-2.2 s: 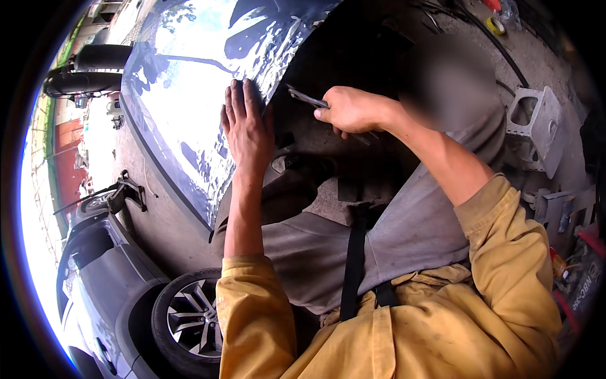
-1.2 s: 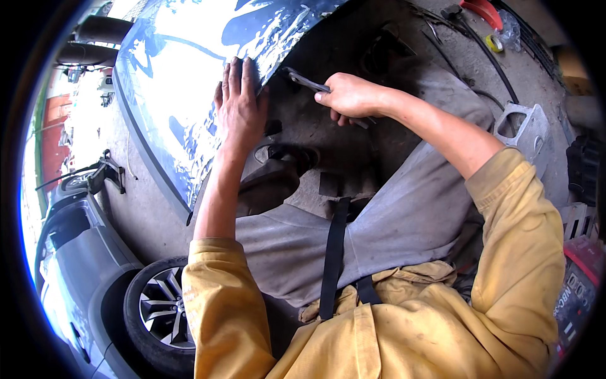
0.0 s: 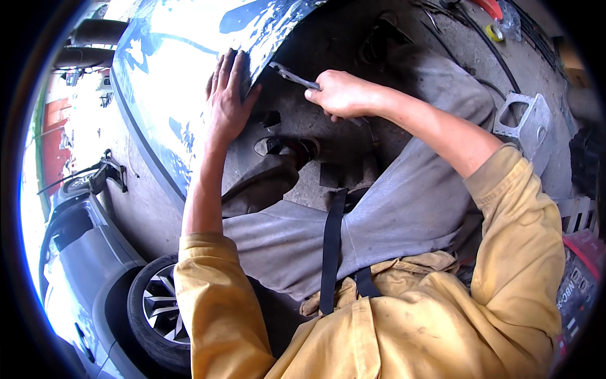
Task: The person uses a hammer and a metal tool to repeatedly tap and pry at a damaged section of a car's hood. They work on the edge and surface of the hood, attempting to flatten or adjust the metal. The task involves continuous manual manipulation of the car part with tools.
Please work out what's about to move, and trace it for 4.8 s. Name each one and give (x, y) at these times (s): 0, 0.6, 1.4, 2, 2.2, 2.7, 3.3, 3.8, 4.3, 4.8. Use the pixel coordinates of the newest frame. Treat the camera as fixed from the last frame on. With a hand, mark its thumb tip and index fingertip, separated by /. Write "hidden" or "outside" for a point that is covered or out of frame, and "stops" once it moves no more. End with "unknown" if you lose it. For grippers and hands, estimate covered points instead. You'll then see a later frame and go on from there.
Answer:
metal slip-joint pliers: (308, 84) (301, 80) (311, 82) (313, 75) (309, 74) (311, 110) (316, 134) (325, 128) (362, 140) (369, 151)
left hand: (258, 84)/(242, 52) (256, 92)/(245, 50) (254, 88)/(242, 52) (249, 93)/(245, 52) unknown
right hand: (306, 93)/(328, 108) (320, 99)/(332, 102) (311, 89)/(331, 105) (323, 92)/(337, 98) (322, 89)/(338, 95) (308, 118)/(324, 130) (315, 139)/(324, 156) (324, 137)/(333, 145) (358, 149)/(368, 155) (368, 159)/(381, 156)

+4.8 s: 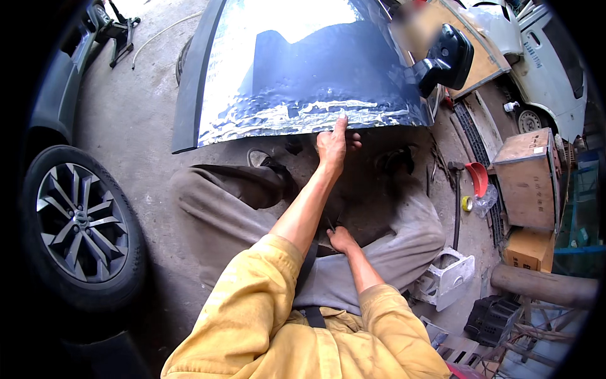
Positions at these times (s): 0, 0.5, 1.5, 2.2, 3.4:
metal slip-joint pliers: (330, 225) (334, 200) (347, 78) (315, 96) (373, 193)
left hand: (344, 116)/(351, 128) (344, 116)/(351, 131) (355, 133)/(360, 142) (359, 118)/(369, 144) (320, 122)/(333, 136)

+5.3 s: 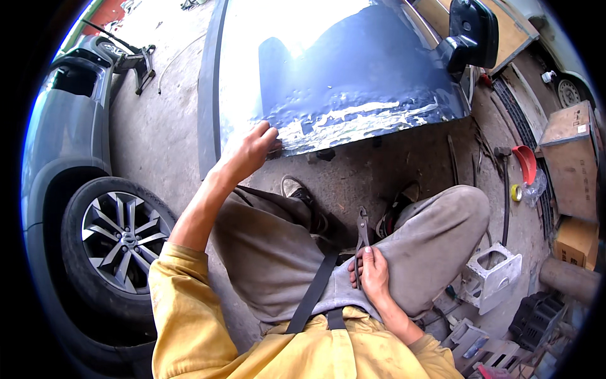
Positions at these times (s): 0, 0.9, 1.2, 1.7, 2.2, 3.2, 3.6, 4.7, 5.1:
metal slip-joint pliers: (363, 243) (370, 243) (370, 243) (384, 227) (380, 111) (398, 18) (369, 42) (421, 184) (423, 179)
left hand: (270, 143)/(270, 136) (377, 117)/(360, 82) (377, 97)/(360, 66) (369, 82)/(353, 56) (327, 138)/(329, 114) (332, 143)/(337, 123) (332, 141)/(338, 122) (280, 35)/(253, 20) (313, 90)/(296, 69)
right hand: (368, 247)/(358, 257) (376, 249)/(365, 258) (374, 250)/(363, 259) (389, 243)/(379, 250) (388, 116)/(403, 127) (402, 35)/(412, 67) (368, 42)/(396, 70) (431, 185)/(412, 201) (434, 181)/(414, 196)

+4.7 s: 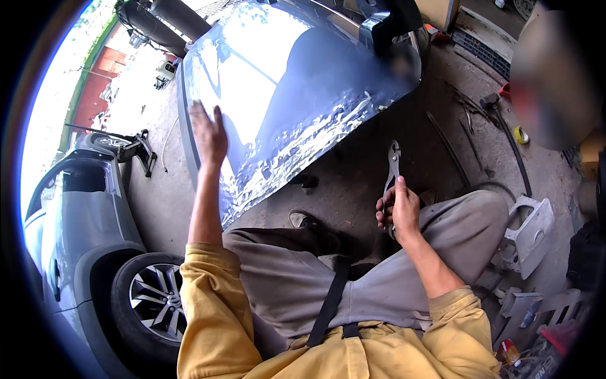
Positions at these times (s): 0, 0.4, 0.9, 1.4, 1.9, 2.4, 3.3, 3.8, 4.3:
metal slip-joint pliers: (393, 178) (394, 173) (373, 183) (361, 192) (345, 203) (270, 154) (333, 222) (359, 245) (376, 250)
left hand: (218, 107)/(196, 101) (268, 135)/(250, 122) (313, 153)/(288, 133) (344, 258)/(340, 245) (254, 178)/(271, 172) (261, 187)/(280, 199) (261, 193)/(276, 190) (272, 198)/(276, 192) (329, 159)/(311, 135)
right hand: (403, 175)/(390, 198) (405, 170)/(391, 192) (377, 170)/(368, 191) (381, 237)/(390, 230) (345, 202)/(365, 219) (269, 152)/(294, 168) (342, 223)/(341, 243) (366, 234)/(358, 251) (385, 245)/(374, 261)

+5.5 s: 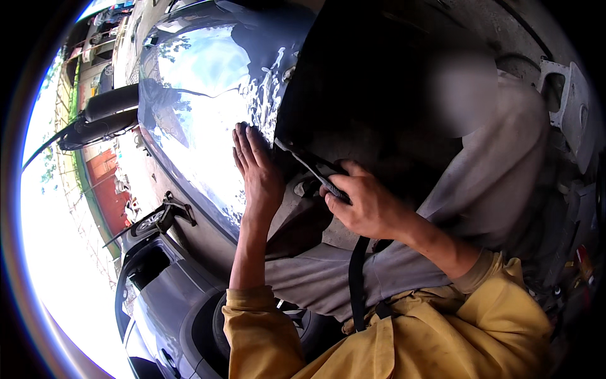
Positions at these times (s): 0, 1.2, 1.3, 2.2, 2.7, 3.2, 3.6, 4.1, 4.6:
metal slip-joint pliers: (312, 169) (303, 179) (304, 175) (312, 172) (317, 166) (313, 165) (314, 170) (322, 176) (360, 147)
left hand: (267, 155)/(249, 127) (268, 165)/(254, 148) (268, 166)/(253, 148) (267, 182)/(278, 163) (263, 181)/(270, 167) (261, 178)/(262, 166) (263, 182)/(266, 168) (257, 195)/(260, 180) (257, 105)/(249, 88)
right hand: (331, 196)/(332, 189) (316, 196)/(328, 191) (316, 191)/(330, 188) (322, 193)/(329, 183) (326, 183)/(342, 186) (323, 182)/(340, 184) (324, 189)/(340, 190) (334, 202)/(339, 193) (351, 156)/(356, 157)

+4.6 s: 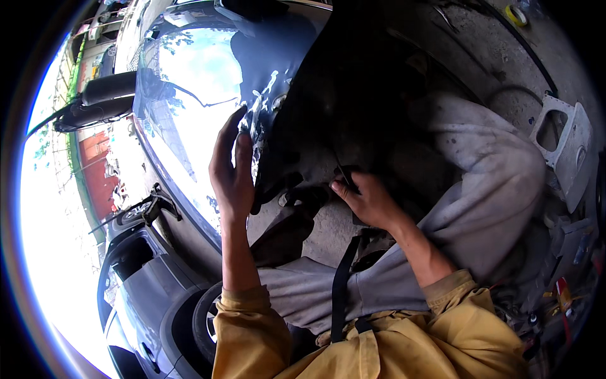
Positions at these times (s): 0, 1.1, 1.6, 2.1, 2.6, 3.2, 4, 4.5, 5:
dark metal pry tool: hidden hidden hidden (310, 180) (332, 145) (333, 181) (330, 190) (328, 194) (313, 185)
left hand: (245, 133)/(238, 111) (265, 97)/(266, 73) (245, 85)/(248, 72) (217, 101)/(215, 87) (227, 110)/(221, 94) (211, 125)/(208, 106) (226, 158)/(202, 135) (223, 133)/(218, 117) (234, 132)/(228, 116)
right hand: (335, 185)/(340, 185) (359, 183)/(361, 175) (401, 179)/(406, 172) (325, 143)/(312, 153) (328, 150)/(331, 149) (350, 154)/(347, 158) (342, 184)/(336, 183) (349, 167)/(342, 170) (318, 161)/(308, 187)

